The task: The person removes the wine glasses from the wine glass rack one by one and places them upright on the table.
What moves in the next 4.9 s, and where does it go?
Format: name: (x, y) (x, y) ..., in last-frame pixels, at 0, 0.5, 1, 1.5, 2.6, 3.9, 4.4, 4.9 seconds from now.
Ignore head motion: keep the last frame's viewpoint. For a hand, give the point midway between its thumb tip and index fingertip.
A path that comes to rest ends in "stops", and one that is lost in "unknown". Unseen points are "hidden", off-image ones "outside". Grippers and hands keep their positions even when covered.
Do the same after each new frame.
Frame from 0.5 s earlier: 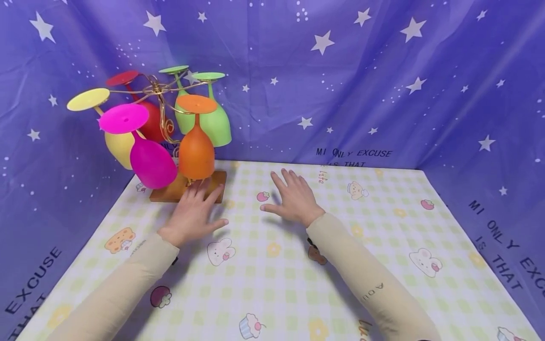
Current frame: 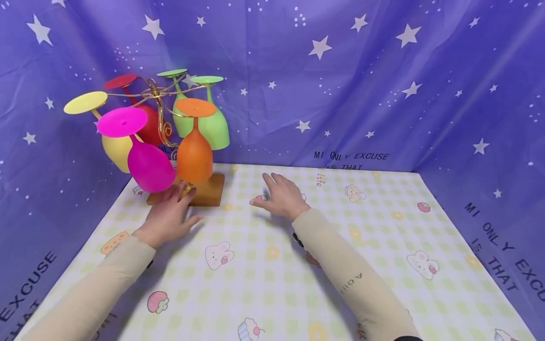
left hand: (205, 203) (187, 197) (177, 196) (170, 195) stops
right hand: (264, 188) (250, 187) (238, 189) (229, 195) (223, 200) stops

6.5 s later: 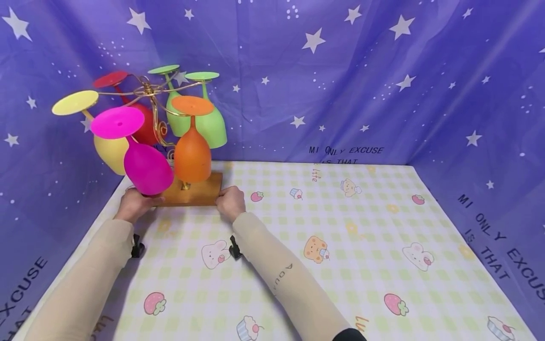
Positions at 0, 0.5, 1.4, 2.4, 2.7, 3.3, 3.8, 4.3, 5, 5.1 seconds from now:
gold wine glass rack with wooden base: (167, 148) (173, 149) (184, 150) (189, 150) (195, 150) (206, 150) (217, 150) (228, 150) (241, 150) (243, 151)
magenta plastic wine glass: (141, 157) (148, 159) (162, 159) (169, 160) (175, 160) (189, 161) (201, 161) (216, 162) (229, 163) (232, 163)
left hand: (166, 196) (169, 197) (179, 198) (183, 200) (189, 200) (197, 201) (204, 202) (214, 202) (223, 203) (225, 203)
right hand: (223, 200) (227, 201) (238, 199) (240, 201) (245, 201) (255, 201) (263, 200) (273, 201) (283, 202) (284, 203)

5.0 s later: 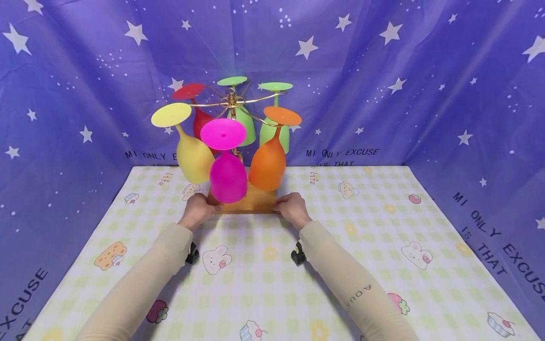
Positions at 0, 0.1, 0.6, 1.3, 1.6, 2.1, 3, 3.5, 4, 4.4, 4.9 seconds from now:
gold wine glass rack with wooden base: (238, 155) (241, 155) (251, 156) (258, 156) stops
magenta plastic wine glass: (227, 168) (230, 168) (244, 167) (253, 167) stops
left hand: (222, 208) (224, 208) (232, 207) (237, 206) (235, 207) (232, 205) stops
right hand: (281, 205) (283, 206) (292, 206) (298, 207) (298, 207) (298, 207) (299, 207) (298, 207) (299, 207) (298, 207) (304, 200)

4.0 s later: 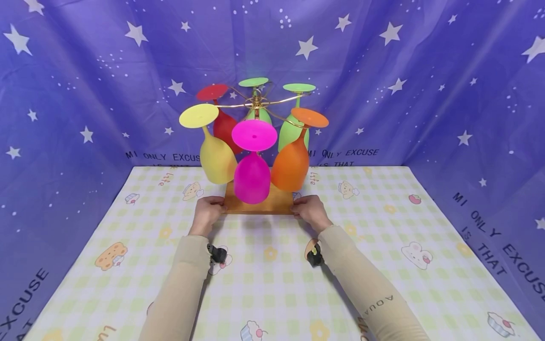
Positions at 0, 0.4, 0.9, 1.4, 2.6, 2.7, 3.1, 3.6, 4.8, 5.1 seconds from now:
right hand: (299, 207) (298, 208) (304, 200) (318, 183) (285, 144) (281, 143) (266, 146) (260, 146) (255, 124) (262, 118)

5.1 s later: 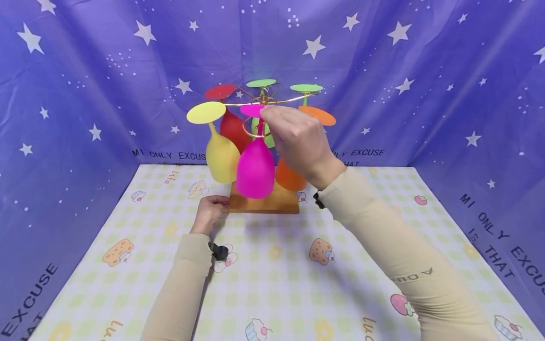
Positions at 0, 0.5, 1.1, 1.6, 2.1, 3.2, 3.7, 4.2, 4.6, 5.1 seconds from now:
magenta plastic wine glass: (256, 159) (267, 161) (274, 167) (276, 179) (275, 191) (276, 214) (281, 219) (288, 221) (291, 224) (282, 224)
left hand: (235, 205) (235, 206) (235, 206) (234, 206) (235, 206) (242, 197) (247, 213) (269, 250) (286, 253) (274, 244)
right hand: (270, 117) (284, 118) (300, 126) (305, 139) (308, 151) (323, 176) (331, 185) (342, 194) (343, 200) (333, 210)

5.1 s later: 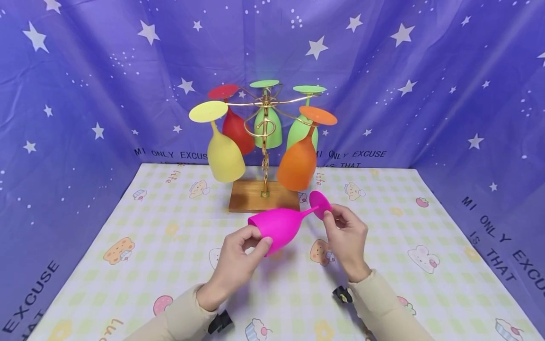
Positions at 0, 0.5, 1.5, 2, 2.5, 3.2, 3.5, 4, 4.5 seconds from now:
magenta plastic wine glass: (284, 224) (274, 222) (249, 203) (233, 201) (215, 200) (194, 187) (184, 178) (173, 165) (162, 159)
left hand: (275, 244) (268, 236) (243, 217) (231, 211) (214, 208) (197, 193) (186, 182) (176, 165) (167, 156)
right hand: (335, 211) (321, 218) (307, 209) (306, 198) (302, 197) (302, 201) stops

